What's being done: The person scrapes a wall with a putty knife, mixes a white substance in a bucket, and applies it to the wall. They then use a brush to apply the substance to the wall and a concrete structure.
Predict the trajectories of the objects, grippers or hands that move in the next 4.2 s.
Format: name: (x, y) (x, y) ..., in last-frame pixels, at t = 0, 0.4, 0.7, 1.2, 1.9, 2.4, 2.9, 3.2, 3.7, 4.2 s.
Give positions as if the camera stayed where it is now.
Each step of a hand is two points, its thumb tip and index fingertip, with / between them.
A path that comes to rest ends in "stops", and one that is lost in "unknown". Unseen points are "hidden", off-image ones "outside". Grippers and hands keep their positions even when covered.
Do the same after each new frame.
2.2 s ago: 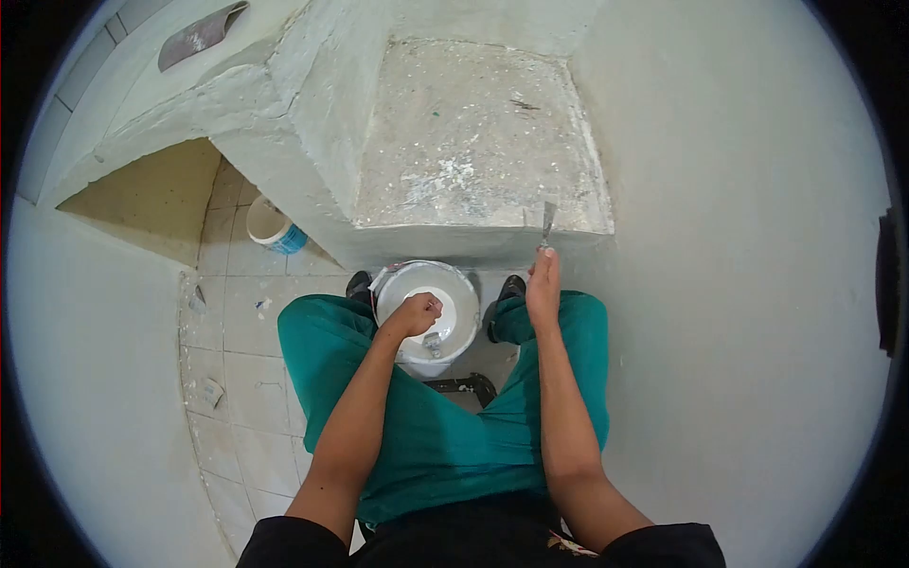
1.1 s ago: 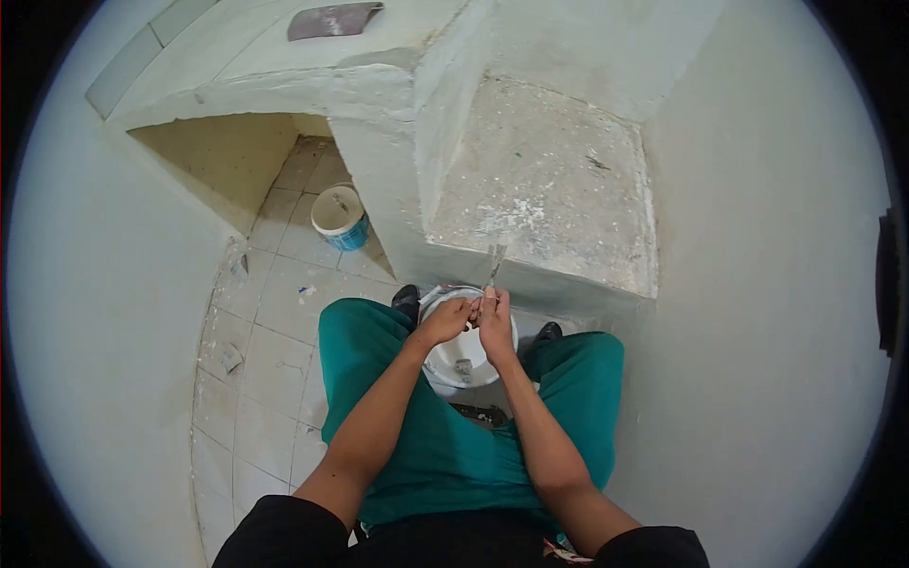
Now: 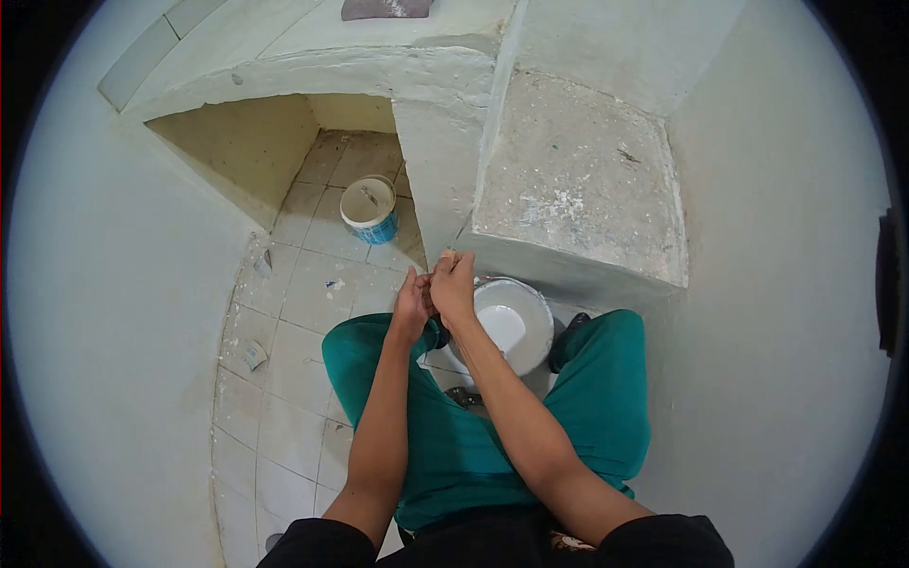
putty knife with wooden handle: (452, 250) (443, 264) (477, 259) (484, 264) (497, 251) (470, 249) (473, 272) (497, 250) (526, 252) (537, 259)
left hand: (412, 269)/(441, 273) (412, 270)/(441, 275) (412, 272)/(442, 283) (423, 274)/(450, 288) (430, 277)/(453, 292) (423, 279)/(446, 288) (424, 280)/(448, 291) (427, 280)/(452, 293) (480, 266)/(494, 286) (479, 271)/(492, 291)
right hand: (446, 252)/(447, 259) (437, 275)/(439, 278) (475, 266)/(468, 273) (486, 271)/(485, 271) (491, 266)/(501, 256) (455, 278)/(477, 254) (455, 294)/(477, 269) (492, 271)/(505, 254) (525, 272)/(520, 261) (534, 282)/(546, 270)

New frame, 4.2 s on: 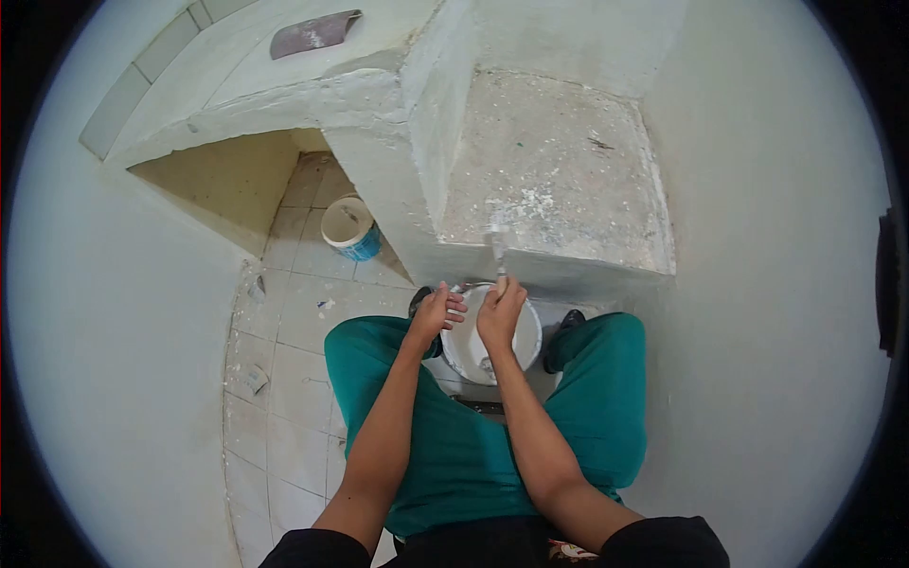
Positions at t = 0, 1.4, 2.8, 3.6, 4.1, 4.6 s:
putty knife with wooden handle: (500, 264) (579, 285) (559, 304) (562, 294) (626, 275) (626, 241)
left hand: (443, 281)/(461, 300) (525, 294)/(528, 311) (512, 297)/(514, 316) (511, 295)/(511, 314) (525, 297)/(525, 314) (526, 295)/(525, 312)
right hand: (499, 288)/(511, 274) (581, 296)/(579, 301) (566, 314)/(554, 319) (561, 307)/(564, 309) (629, 295)/(631, 295) (639, 253)/(644, 244)

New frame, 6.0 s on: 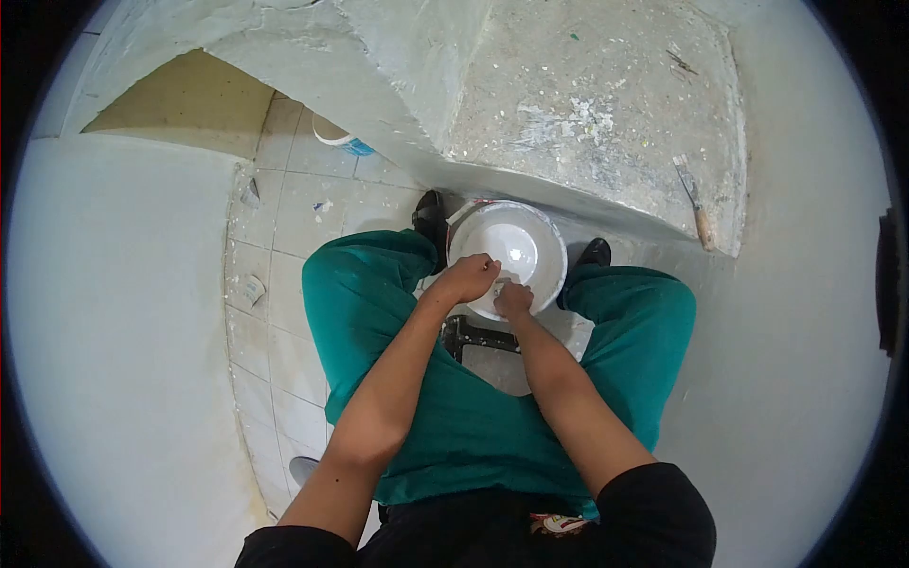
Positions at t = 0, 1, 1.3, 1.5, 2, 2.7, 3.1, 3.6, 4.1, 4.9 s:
left hand: (498, 263)/(488, 270) (492, 273)/(482, 275) (487, 279)/(477, 284) (489, 277)/(478, 294) (495, 285)/(483, 298) (494, 292)/(480, 306) (496, 290)/(482, 299) stops

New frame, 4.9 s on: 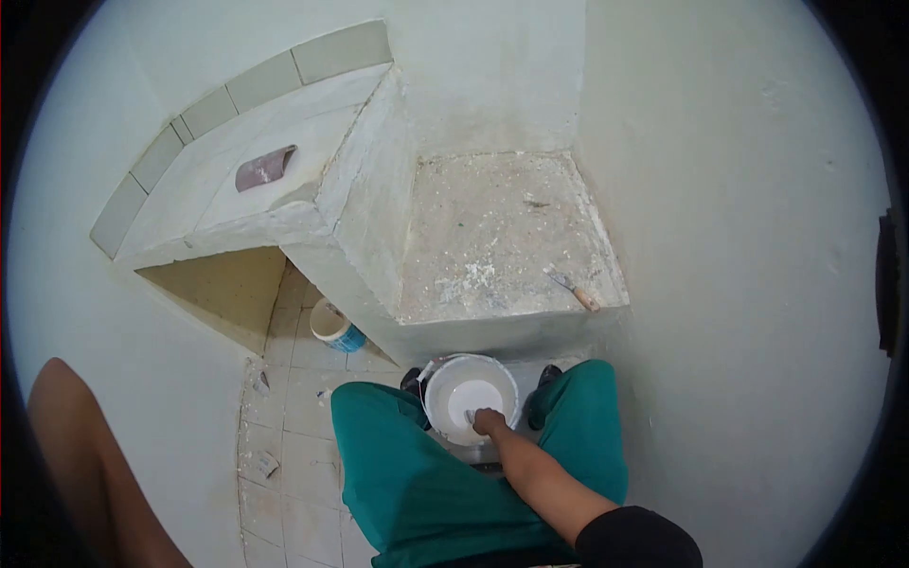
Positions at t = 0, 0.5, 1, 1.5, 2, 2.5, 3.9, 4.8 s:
small paint brush: (474, 419) (474, 420) (470, 415) (459, 365) (481, 207) (512, 158) (521, 135) (548, 144)
right hand: (479, 424)/(479, 420) (479, 426)/(479, 424) (483, 419)/(483, 421) (474, 389)/(468, 387) (486, 220)/(479, 228) (514, 164)/(510, 167) (524, 140)/(518, 146) (548, 148)/(544, 152)

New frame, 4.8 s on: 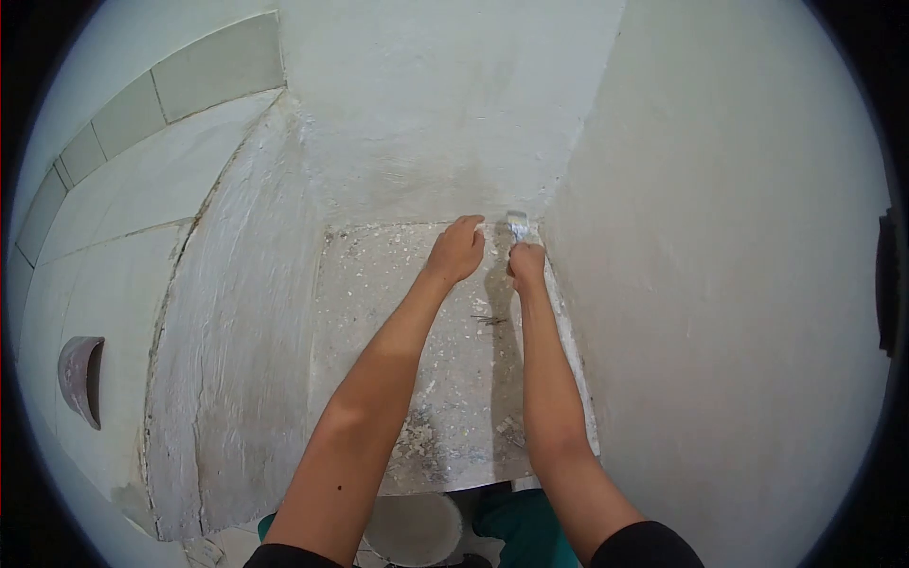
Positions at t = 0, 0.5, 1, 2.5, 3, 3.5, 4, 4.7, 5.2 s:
small paint brush: (518, 234) (528, 230) (525, 229) (541, 231) (535, 233) (551, 197) (528, 184) (486, 179) (428, 442)
left hand: (479, 232)/(479, 218) (504, 244)/(506, 233) (500, 239)/(502, 230) unknown
right hand: (517, 241)/(510, 247) (526, 237)/(520, 243) (522, 239)/(522, 246) (533, 244)/(536, 248) (536, 242)/(533, 249) (549, 215)/(540, 222) (528, 209)/(532, 211) (500, 201)/(498, 210) (443, 478)/(426, 488)

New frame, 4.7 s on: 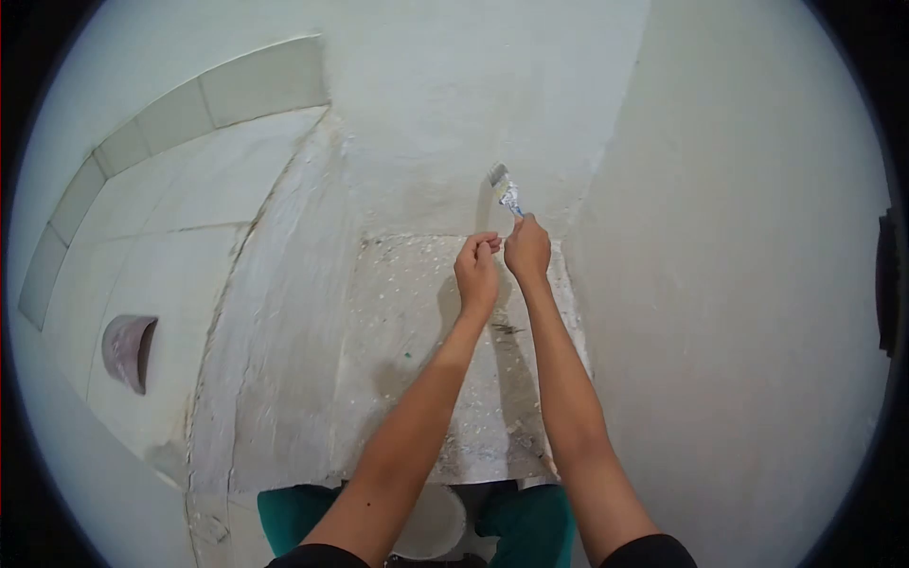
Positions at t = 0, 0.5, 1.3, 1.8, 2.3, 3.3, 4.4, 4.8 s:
small paint brush: (510, 200) (441, 431) (412, 523) (428, 511) (431, 517) (419, 526) (416, 515) (406, 520)
left hand: (483, 242)/(494, 238) (428, 478)/(434, 470) (384, 547)/(385, 545) (394, 535)/(394, 534) (400, 537)/(399, 536) (398, 544)/(397, 543) (402, 543)/(400, 541) (410, 550)/(408, 553)
right hand: (521, 222)/(520, 229) (451, 465)/(434, 474) (415, 531)/(419, 530) (421, 521)/(428, 520) (423, 528)/(427, 526) (422, 532)/(424, 531) (423, 531)/(427, 531) (422, 537)/(417, 540)

